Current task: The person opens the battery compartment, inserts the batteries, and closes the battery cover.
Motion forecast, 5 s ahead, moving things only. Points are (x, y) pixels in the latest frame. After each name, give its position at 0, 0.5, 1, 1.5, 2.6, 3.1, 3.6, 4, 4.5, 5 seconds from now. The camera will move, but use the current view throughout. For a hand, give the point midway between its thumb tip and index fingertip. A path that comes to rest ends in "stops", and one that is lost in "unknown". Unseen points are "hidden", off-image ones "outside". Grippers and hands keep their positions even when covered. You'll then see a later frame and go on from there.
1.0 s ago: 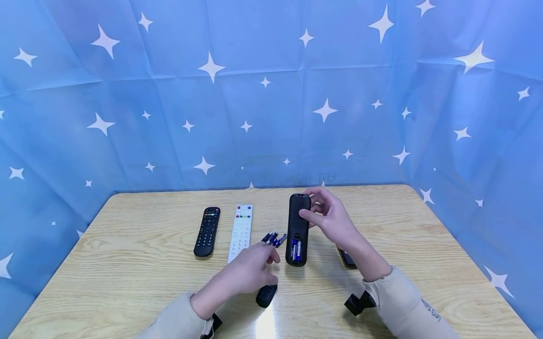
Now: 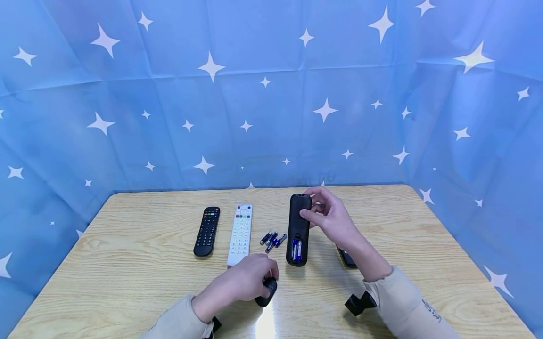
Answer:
black battery cover: (266, 292) (267, 290) (269, 287) (274, 283) (287, 260) (290, 255) stops
left hand: (278, 289) (281, 286) (285, 285) (289, 279) (298, 257) (299, 253) (299, 251) stops

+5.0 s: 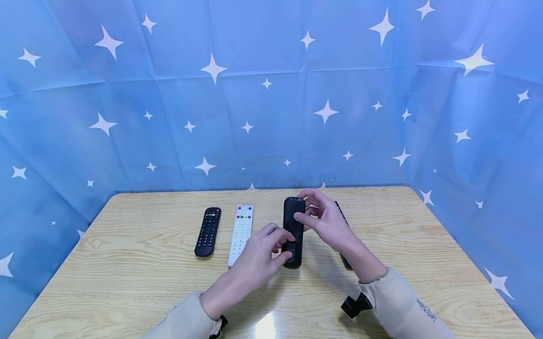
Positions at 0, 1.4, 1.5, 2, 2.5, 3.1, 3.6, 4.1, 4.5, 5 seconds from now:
left hand: (299, 248) (294, 240) (293, 239) (296, 237) (301, 247) stops

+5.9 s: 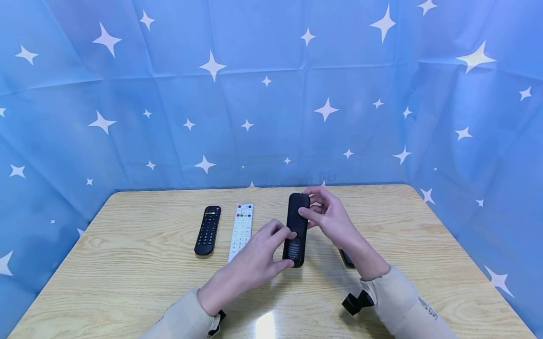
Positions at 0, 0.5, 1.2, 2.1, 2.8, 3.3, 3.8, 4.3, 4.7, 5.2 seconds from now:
left hand: (302, 250) (302, 248) (301, 241) (300, 244) (296, 237) (297, 239) (296, 238) (293, 236) (297, 235) (301, 238)

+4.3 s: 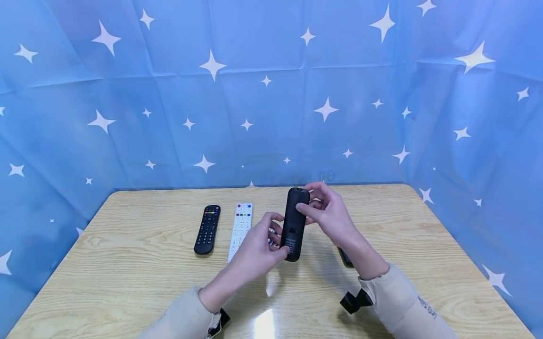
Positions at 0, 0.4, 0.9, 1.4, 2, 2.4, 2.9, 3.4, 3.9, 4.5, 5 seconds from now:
black rounded remote control: (294, 224) (294, 224) (291, 223) (289, 222) (287, 221) (288, 222) (299, 224) (307, 230) (313, 237) (316, 239) (317, 239)
left hand: (293, 236) (296, 234) (300, 238) (297, 234) (296, 233) (297, 233) (292, 236) (284, 236) (268, 229) (259, 227) (254, 225)
right hand: (307, 198) (307, 200) (303, 201) (298, 205) (295, 206) (295, 206) (302, 208) (308, 213) (311, 221) stops

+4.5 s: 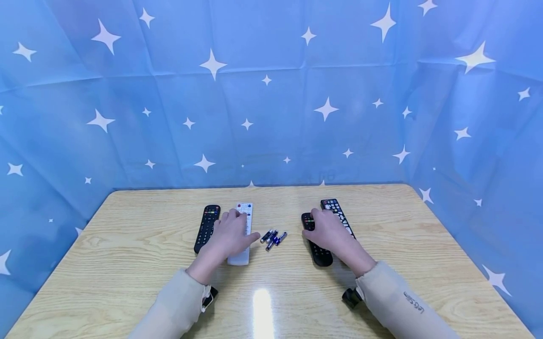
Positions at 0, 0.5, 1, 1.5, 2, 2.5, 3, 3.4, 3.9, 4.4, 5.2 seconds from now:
white remote control: (241, 233) (241, 233) (241, 233) (242, 233) (244, 232) (250, 225) (256, 220) (260, 218) (261, 216) (261, 216) (267, 215)
left hand: (259, 227) (255, 225) (253, 226) (253, 227) (255, 218) (258, 210) (259, 203) (260, 201) (259, 198) (262, 195) (265, 198)
right hand: (314, 224) (314, 224) (310, 224) (305, 228) (301, 230) (297, 233) (284, 239) (277, 238) (273, 233) (273, 233) (277, 235)

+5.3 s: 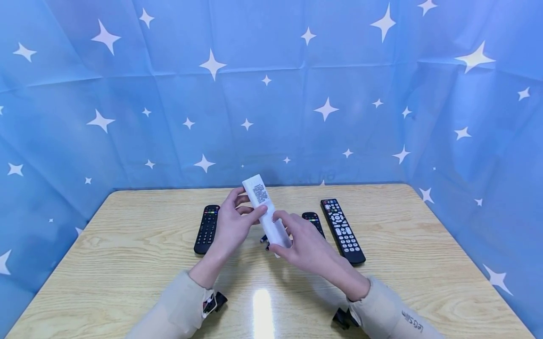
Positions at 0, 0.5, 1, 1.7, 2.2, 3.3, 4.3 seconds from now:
white remote control: (267, 214) (266, 215) (264, 213) (254, 214) stops
white battery cover: (279, 232) (279, 230) (279, 229) (288, 234) (289, 247) (294, 255) (294, 255)
left hand: (266, 197) (264, 197) (265, 198) (255, 197) (251, 197) stops
right hand: (278, 234) (279, 232) (284, 228) (291, 233) (292, 251) (287, 239) (287, 235)

